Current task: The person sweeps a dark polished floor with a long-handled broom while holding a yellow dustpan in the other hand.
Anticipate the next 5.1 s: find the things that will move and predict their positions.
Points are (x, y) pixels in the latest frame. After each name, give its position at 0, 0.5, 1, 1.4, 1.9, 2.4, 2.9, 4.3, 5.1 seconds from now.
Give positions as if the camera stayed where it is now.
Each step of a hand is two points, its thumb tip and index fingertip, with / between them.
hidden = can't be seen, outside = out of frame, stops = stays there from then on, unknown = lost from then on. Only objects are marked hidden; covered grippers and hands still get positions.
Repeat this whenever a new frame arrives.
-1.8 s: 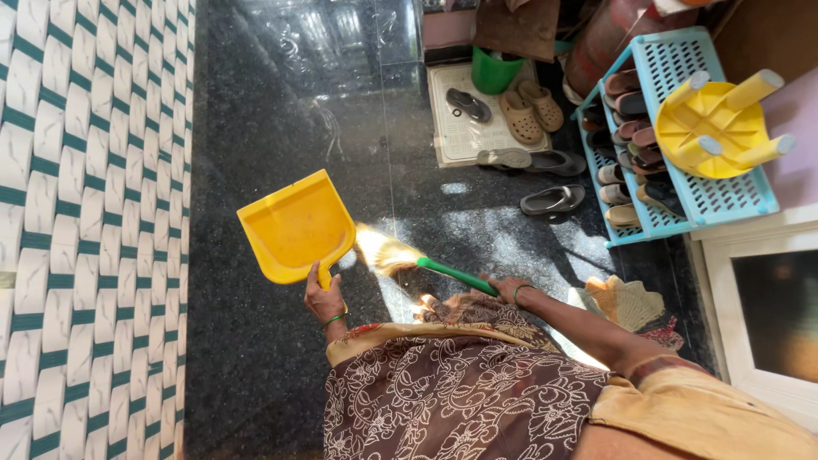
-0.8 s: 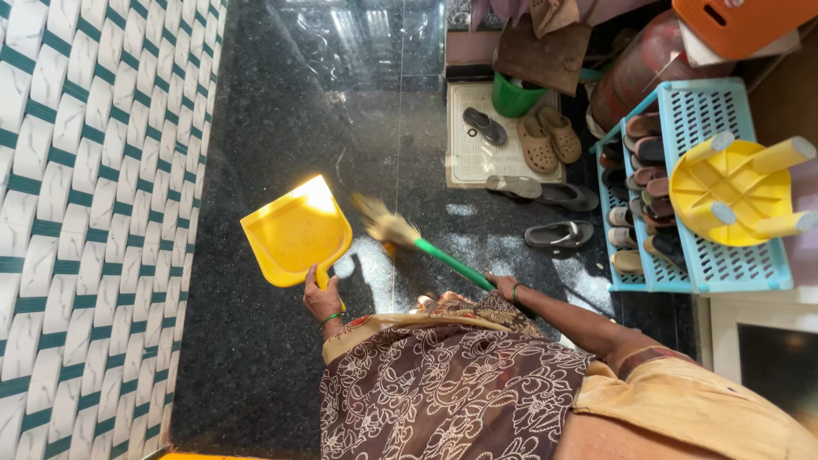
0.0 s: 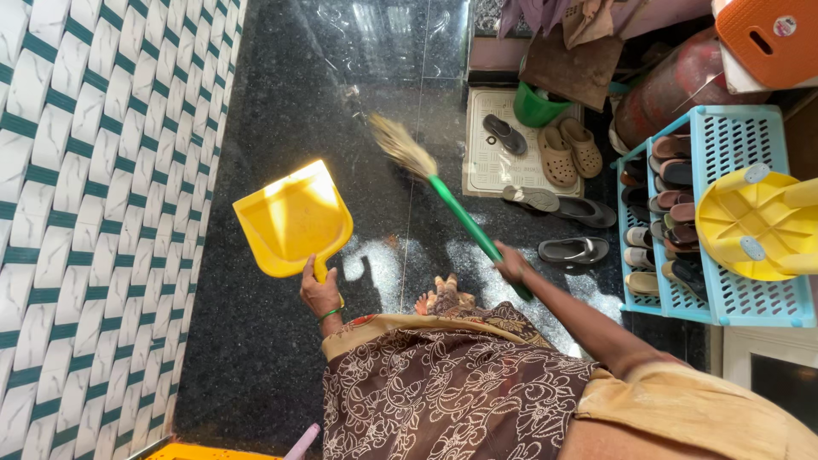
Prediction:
yellow plastic dustpan: (294, 222) (284, 214) (276, 217) (265, 231) (247, 255) (241, 282) (239, 297) (248, 290) (249, 299)
grass broom with green handle: (442, 189) (433, 221) (402, 230) (383, 263) (396, 214) (356, 284) (382, 208) (459, 236) (438, 187)
left hand: (335, 270)/(311, 255) (324, 263)/(301, 248) (317, 264)/(295, 250) (310, 277)/(286, 264) (297, 298)/(271, 287) (294, 318)/(268, 310) (294, 331)/(268, 324) (305, 326)/(278, 318) (305, 333)/(278, 325)
right hand: (490, 260)/(485, 244) (456, 268)/(458, 270) (461, 281)/(461, 269) (443, 281)/(433, 271) (437, 260)/(431, 242) (409, 287)/(402, 284) (409, 252)/(414, 232) (487, 271)/(492, 275) (472, 244)/(472, 226)

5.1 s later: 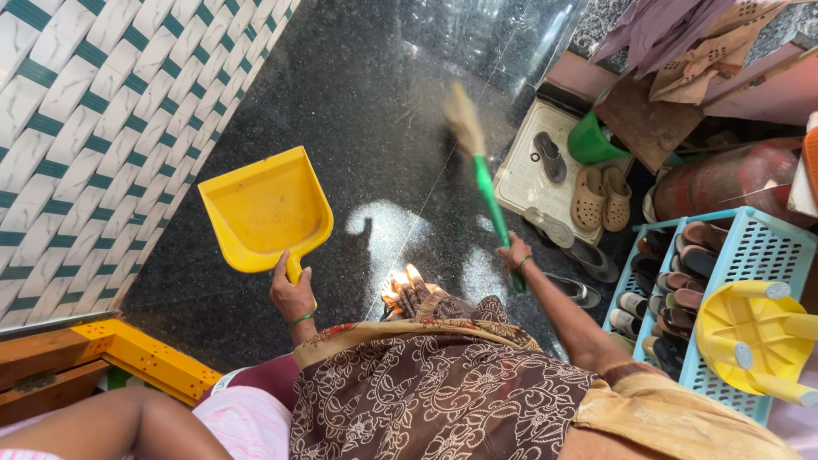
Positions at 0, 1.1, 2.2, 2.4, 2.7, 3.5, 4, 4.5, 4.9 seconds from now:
yellow plastic dustpan: (267, 213) (255, 214) (252, 209) (242, 220) (221, 248) (142, 271) (133, 303) (134, 287) (161, 273)
grass broom with green handle: (484, 180) (492, 165) (392, 215) (355, 253) (353, 233) (303, 265) (340, 199) (295, 221) (277, 220)
left hand: (309, 269)/(286, 251) (294, 270)/(271, 252) (293, 266)/(271, 247) (285, 274)/(262, 257) (270, 299)/(245, 284) (205, 318)/(174, 307) (198, 342)/(168, 335) (206, 327)/(173, 320) (223, 314)/(193, 306)
right hand: (494, 248)/(500, 231) (494, 203)/(492, 207) (465, 288)/(455, 258) (430, 290)/(416, 271) (402, 272)/(398, 257) (373, 280)/(363, 265) (379, 237)/(382, 227) (366, 234)/(357, 230) (332, 238)/(330, 228)

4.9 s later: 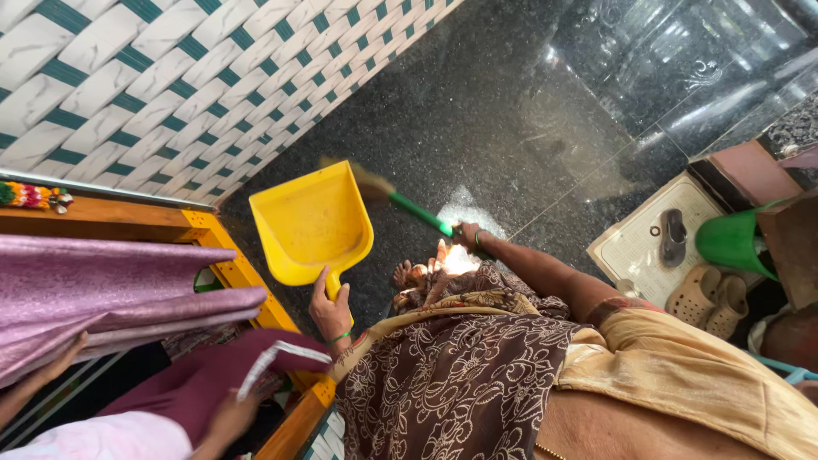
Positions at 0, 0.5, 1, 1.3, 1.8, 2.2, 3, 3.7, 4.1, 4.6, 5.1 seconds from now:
yellow plastic dustpan: (313, 226) (293, 188) (276, 172) (263, 176) (275, 159) (315, 149) (355, 134) (365, 121) (348, 127) (305, 145) (297, 151)
grass broom with green handle: (405, 204) (464, 194) (368, 199) (378, 167) (451, 186) (436, 212) (486, 195) (460, 190) (499, 183) (548, 175) (452, 149)
left hand: (347, 284)/(326, 267) (321, 254)/(303, 232) (297, 240)/(282, 216) (282, 245)/(265, 221) (288, 227)/(275, 203) (317, 216)/(308, 189) (352, 201)/(342, 173) (361, 187)/(352, 159) (351, 193)/(339, 166) (317, 209)/(303, 184) (311, 215)/(296, 191)
right hand: (449, 244)/(448, 232) (484, 251)/(490, 237) (415, 244)/(410, 230) (399, 210)/(404, 195) (456, 236)/(461, 235) (468, 292)/(472, 274) (498, 277)/(509, 259) (462, 243)/(468, 239) (504, 269)/(520, 249) (527, 197)/(525, 202) (482, 207)/(486, 193)

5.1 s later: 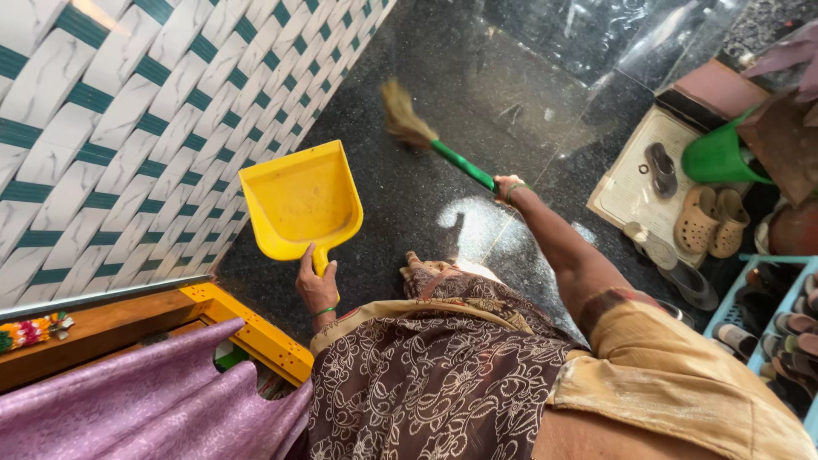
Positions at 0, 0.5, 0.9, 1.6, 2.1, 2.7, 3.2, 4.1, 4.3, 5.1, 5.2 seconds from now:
yellow plastic dustpan: (302, 203) (277, 217) (274, 231) (249, 248) (253, 246) (274, 227) (288, 223) (293, 218) (295, 219) (299, 218) (302, 216)
grass broom with green handle: (446, 152) (513, 206) (462, 218) (349, 259) (378, 170) (445, 224) (462, 182) (500, 201) (475, 151) (416, 173) (418, 154)
left hand: (335, 263)/(312, 244) (318, 271)/(293, 256) (317, 282)/(293, 268) (297, 298)/(272, 286) (298, 294)/(272, 282) (313, 280)/(290, 265) (328, 278)/(304, 262) (331, 273)/(307, 258) (333, 276)/(310, 260) stops
right hand: (492, 199)/(491, 185) (551, 289)/(554, 265) (498, 268)/(497, 259) (418, 274)/(403, 261) (411, 211)/(415, 208) (522, 283)/(516, 255) (521, 222)/(518, 212) (563, 242)/(557, 224) (526, 201)/(524, 184) (473, 206)/(466, 199) (465, 193)/(463, 184)

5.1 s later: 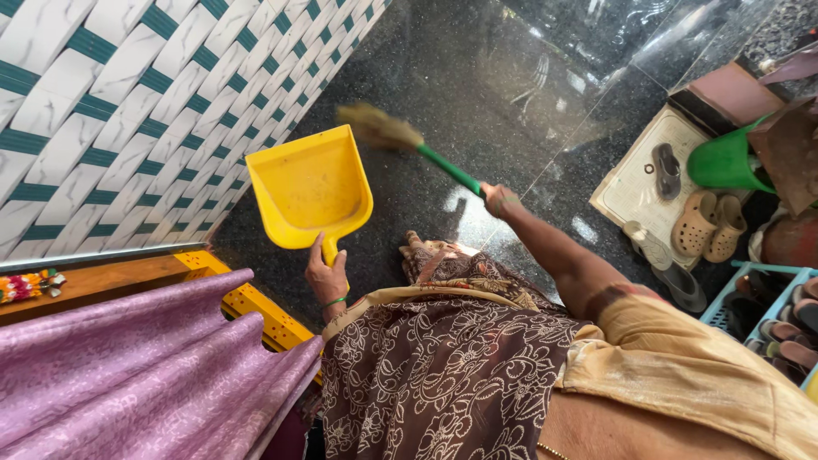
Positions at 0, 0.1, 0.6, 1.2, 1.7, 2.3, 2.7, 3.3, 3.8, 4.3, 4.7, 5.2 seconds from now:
yellow plastic dustpan: (311, 190) (313, 189) (313, 180) (322, 174) (318, 155) (328, 99) (338, 54) (306, 21) outside outside outside outside
grass broom with green handle: (429, 155) (433, 136) (448, 160) (486, 149) (433, 195) (465, 103) (418, 122) (454, 41) (465, 135) (477, 43) (481, 135) (494, 46)
left hand: (344, 252)/(322, 232) (346, 251)/(324, 232) (345, 244)/(324, 224) (347, 238)/(327, 217) (338, 221)/(318, 198) (342, 169)/(324, 143) (349, 128)/(333, 100) (319, 97)/(302, 68) (310, 61)/(295, 29) (320, 69)/(310, 36) (310, 61)/(298, 27) (310, 59)/(299, 24)
right hand: (484, 193)/(477, 186) (477, 180)/(475, 170) (504, 239)/(500, 218) (528, 205)/(527, 199) (493, 248)/(491, 239) (493, 175)/(498, 171) (482, 165)/(472, 156) (472, 92)/(472, 89) (516, 198)/(509, 187) (502, 115)/(502, 106) (528, 211)/(521, 200) (518, 112)/(522, 101)

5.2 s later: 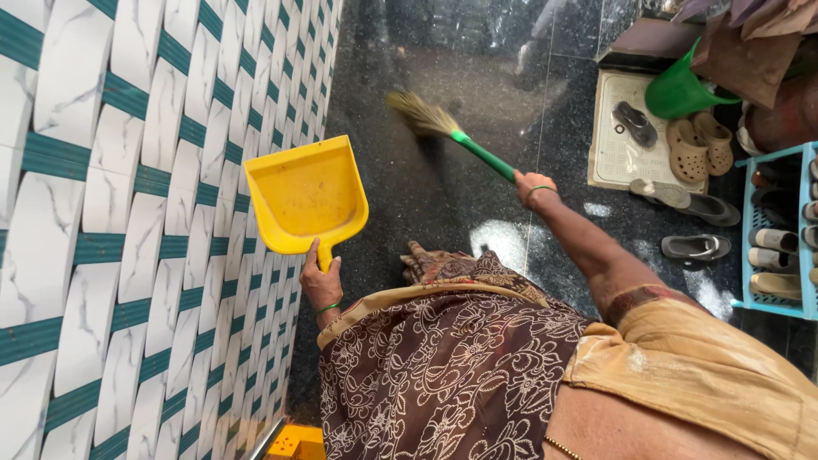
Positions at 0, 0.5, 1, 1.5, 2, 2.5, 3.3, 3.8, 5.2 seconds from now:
yellow plastic dustpan: (307, 197) (304, 180) (345, 166) (375, 157) (371, 150) (359, 124) (376, 114) (395, 108) (423, 48)
grass broom with green handle: (467, 142) (452, 197) (472, 116) (540, 137) (500, 84) (483, 126) (448, 110) (454, 24) (514, 46)
left hand: (339, 259)/(316, 238) (336, 241)/(313, 221) (384, 223)/(360, 207) (416, 212)/(391, 197) (415, 199)/(389, 187) (402, 176)/(376, 161) (430, 159)/(403, 152) (453, 148)/(423, 142) (468, 99)/(442, 86)
right hand: (521, 185)/(516, 172) (534, 223)/(524, 216) (535, 153)/(531, 143) (620, 154)/(610, 152) (565, 116)/(561, 118) (565, 138)/(549, 128) (527, 106)/(514, 106) (506, 54)/(499, 51) (601, 54)/(583, 47)

